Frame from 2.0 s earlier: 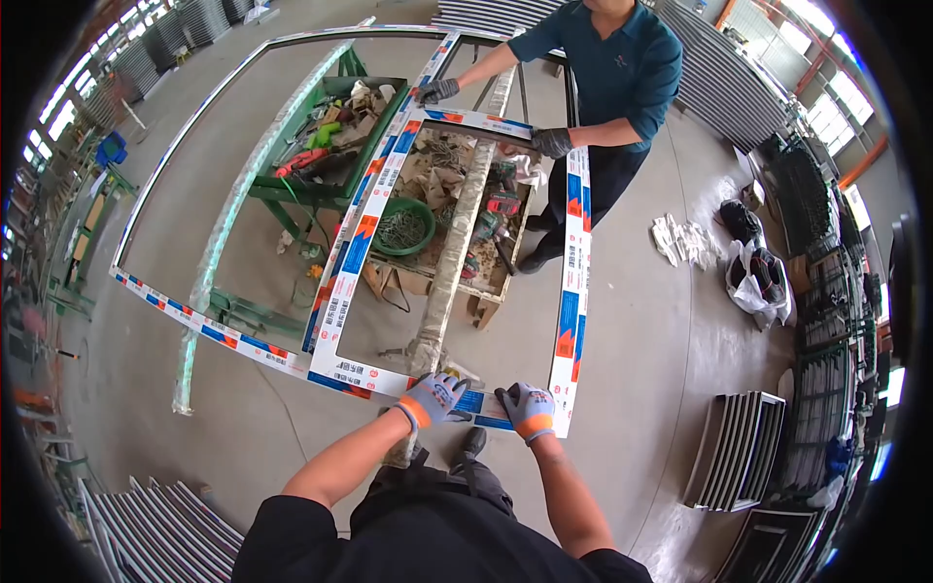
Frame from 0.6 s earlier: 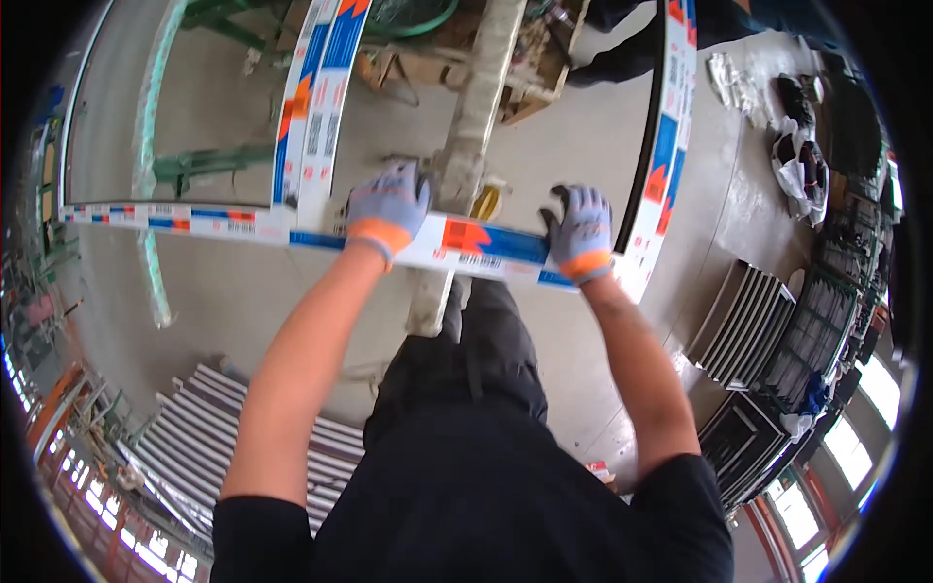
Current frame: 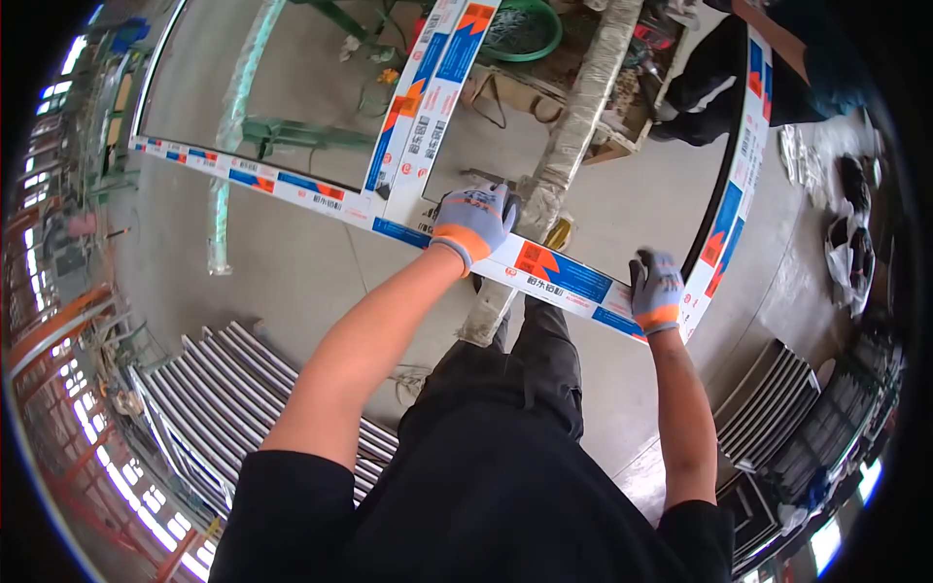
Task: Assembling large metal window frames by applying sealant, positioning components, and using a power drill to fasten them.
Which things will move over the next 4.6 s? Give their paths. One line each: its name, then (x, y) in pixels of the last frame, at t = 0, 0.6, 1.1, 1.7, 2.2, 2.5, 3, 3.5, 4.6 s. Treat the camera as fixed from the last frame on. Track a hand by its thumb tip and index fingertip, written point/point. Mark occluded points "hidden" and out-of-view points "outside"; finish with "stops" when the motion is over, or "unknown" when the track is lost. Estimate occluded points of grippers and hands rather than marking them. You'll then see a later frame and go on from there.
small window sash frame with printed film: (583, 109) (602, 114) (609, 103) (596, 78) (595, 88) stops
yellow-headed mallet with black grip: (641, 95) (641, 95) (641, 95) (641, 95) (641, 95) (648, 101) (644, 84) (664, 138) (481, 135)
left hand: (507, 207)/(495, 190) (526, 216)/(514, 197) (515, 214)/(508, 194) (534, 224)/(516, 210) (520, 241)/(506, 224) (521, 249)/(511, 230) (522, 248)/(512, 229) (539, 233)/(523, 216) (556, 228)/(541, 218)
right hand: (634, 263)/(642, 255) (624, 253)/(630, 259) (618, 269)/(633, 262) (619, 271)/(632, 277) (626, 149)/(634, 147) (638, 115)/(644, 113) (640, 105)/(644, 111) (656, 167)/(655, 172) (553, 175)/(557, 160)

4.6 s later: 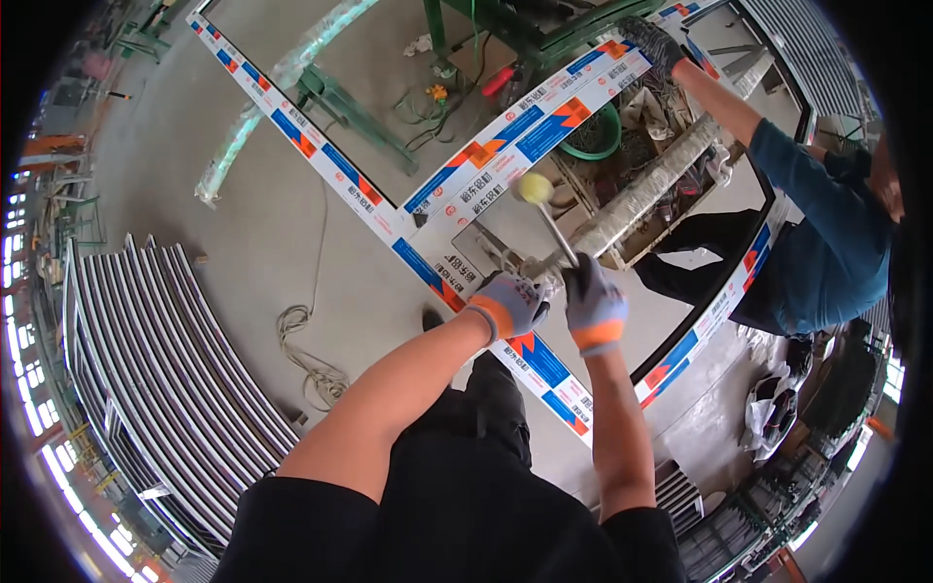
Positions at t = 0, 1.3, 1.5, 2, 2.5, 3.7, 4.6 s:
yellow-headed mallet with black grip: (554, 230) (651, 275) (646, 250) (641, 257) (636, 263) stops
green cordless drill: (674, 195) (674, 195) (674, 195) (686, 211) (652, 197) (631, 417) (665, 374)
left hand: (547, 314)/(537, 299) (517, 304)/(515, 279) (512, 312)/(510, 289) (531, 326)/(533, 304) (504, 320)/(502, 297) (586, 201)/(578, 185) (583, 138)/(580, 133)
right hand: (573, 276)/(581, 265) (629, 281)/(620, 284) (628, 257)/(622, 258) (638, 199)/(635, 197) (605, 208)/(607, 205) (575, 415)/(579, 407) (583, 396)/(578, 397)

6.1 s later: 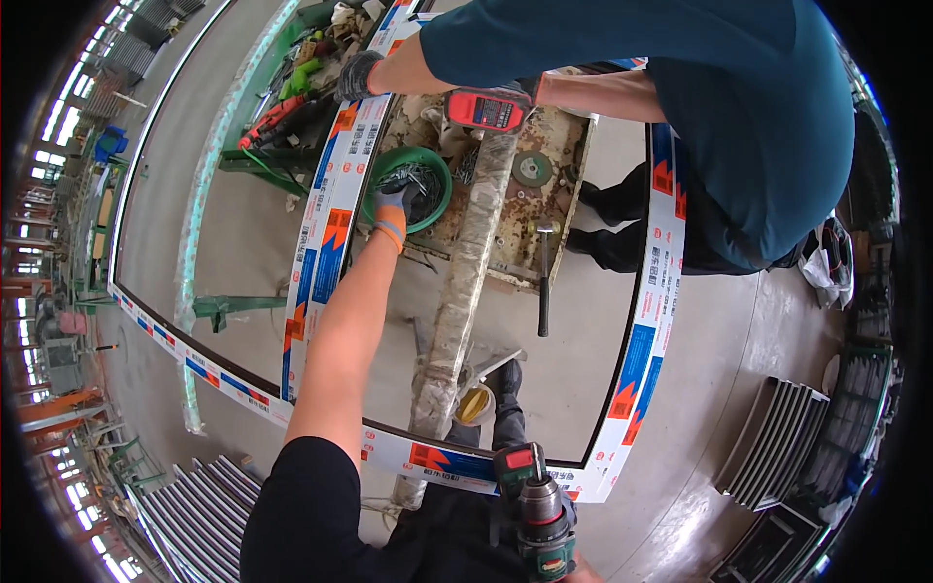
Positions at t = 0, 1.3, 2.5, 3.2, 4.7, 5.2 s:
green cordless drill: (536, 513) (514, 540) (513, 519) (511, 352) (509, 376) (501, 373)
silver screw: hidden (392, 512) (415, 509) hidden (461, 451) (457, 450)
left hand: (415, 184)/(411, 177) (384, 513)/(384, 508) (408, 511)/(413, 503) (447, 429)/(444, 418) (411, 434)/(401, 423) (412, 429)/(400, 430)
right hand: (508, 507)/(514, 485) (517, 549)/(500, 545) (512, 542)/(491, 525) (514, 376)/(498, 359) (529, 393)/(500, 385) (519, 387)/(490, 383)

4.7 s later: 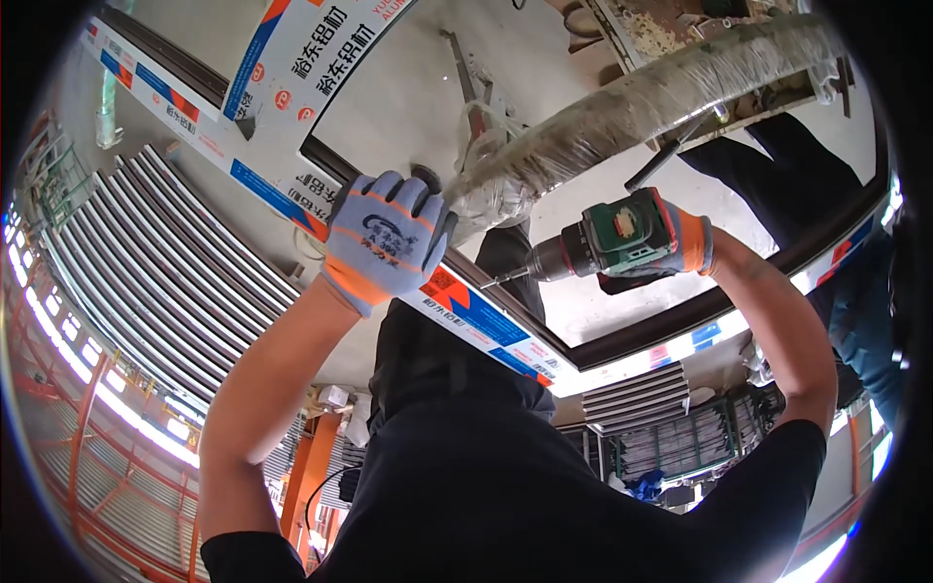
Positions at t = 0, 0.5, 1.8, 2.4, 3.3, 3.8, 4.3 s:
green cordless drill: (612, 242) (614, 238) (601, 242) (602, 247) (596, 262) (587, 256) (599, 267)
left hand: (437, 230)/(431, 206) (446, 227)/(428, 222) (446, 232)/(431, 219) (433, 265)/(420, 240) (434, 269)/(425, 244) (435, 260)/(421, 242) (429, 259)/(418, 238)
right hand: (614, 278)/(599, 248) (622, 274)/(595, 239) (610, 266)/(588, 239) (615, 277)/(591, 251) (596, 282)/(580, 259) (589, 277)/(567, 253) (589, 304)/(580, 255)

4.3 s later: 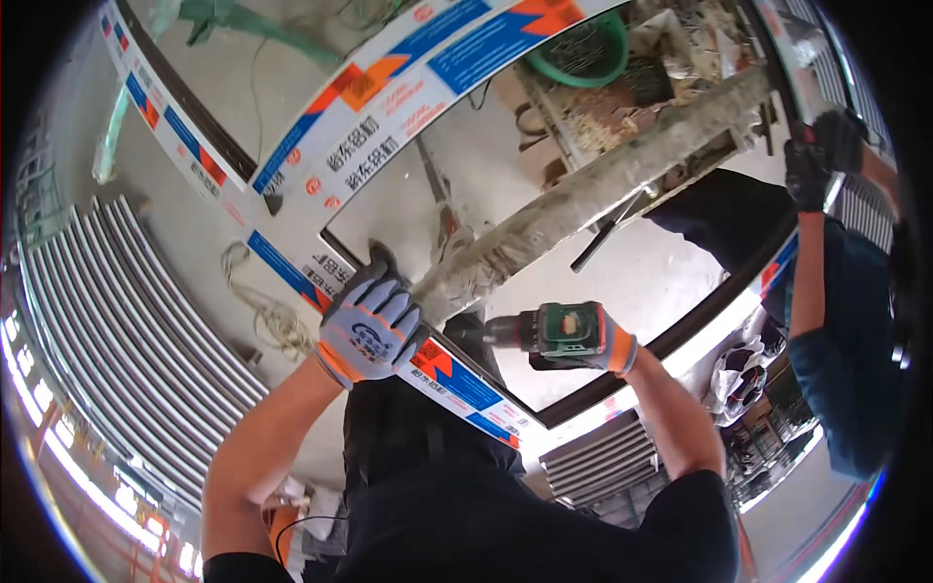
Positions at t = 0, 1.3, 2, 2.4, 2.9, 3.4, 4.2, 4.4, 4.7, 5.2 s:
green cordless drill: (557, 334) (552, 394) (533, 377) (552, 372) (534, 393) (494, 376) (514, 367) (517, 361) (515, 345) (504, 287)
silver screw: hidden hidden hidden hidden hidden (465, 250) (482, 234) (484, 227) (464, 181) (474, 153)
left hand: (416, 335)/(407, 316) (596, 48)/(595, 43) (667, 45)/(667, 46) (598, 146)/(615, 152) (468, 237)/(485, 226) (441, 255)/(463, 235) (485, 220)/(487, 216) (484, 208)/(484, 209) (444, 205)/(457, 192) (517, 59)/(586, 27)
right hand: (552, 365)/(540, 325) (545, 380)/(549, 374) (515, 365)/(541, 357) (539, 360)/(552, 354) (507, 384)/(544, 373) (475, 385)/(484, 371) (495, 384)/(500, 355) (498, 375)/(498, 346) (513, 353)/(495, 306) (509, 280)/(486, 249)

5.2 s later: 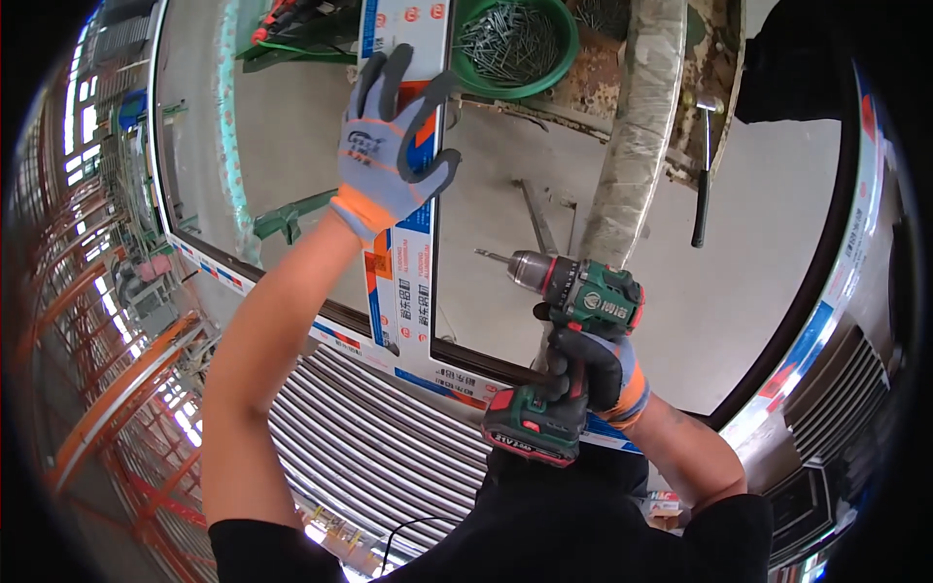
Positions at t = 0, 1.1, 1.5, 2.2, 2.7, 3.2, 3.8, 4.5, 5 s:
green cordless drill: (571, 343) (550, 325) (557, 324) (548, 320) (548, 321) (546, 319) (535, 321) (530, 311) (529, 308)
silver screw: (484, 252) (450, 260) (457, 265) (450, 268) (443, 271) hidden hidden hidden hidden
left hand: (451, 155)/(455, 82) (445, 190)/(449, 135) (443, 185)/(451, 137) (442, 188)/(445, 144) (444, 184)/(445, 142) (448, 184)/(448, 143) (448, 184)/(447, 148) (446, 179)/(458, 133) (463, 186)/(474, 138)
right hand: (566, 338)/(546, 315) (540, 339)/(531, 326) (534, 334)/(536, 338) (526, 331)/(527, 337) (535, 333)/(523, 321) (528, 345)/(520, 331) (512, 335)/(505, 325) (526, 313)/(513, 304) (546, 299)/(526, 312)

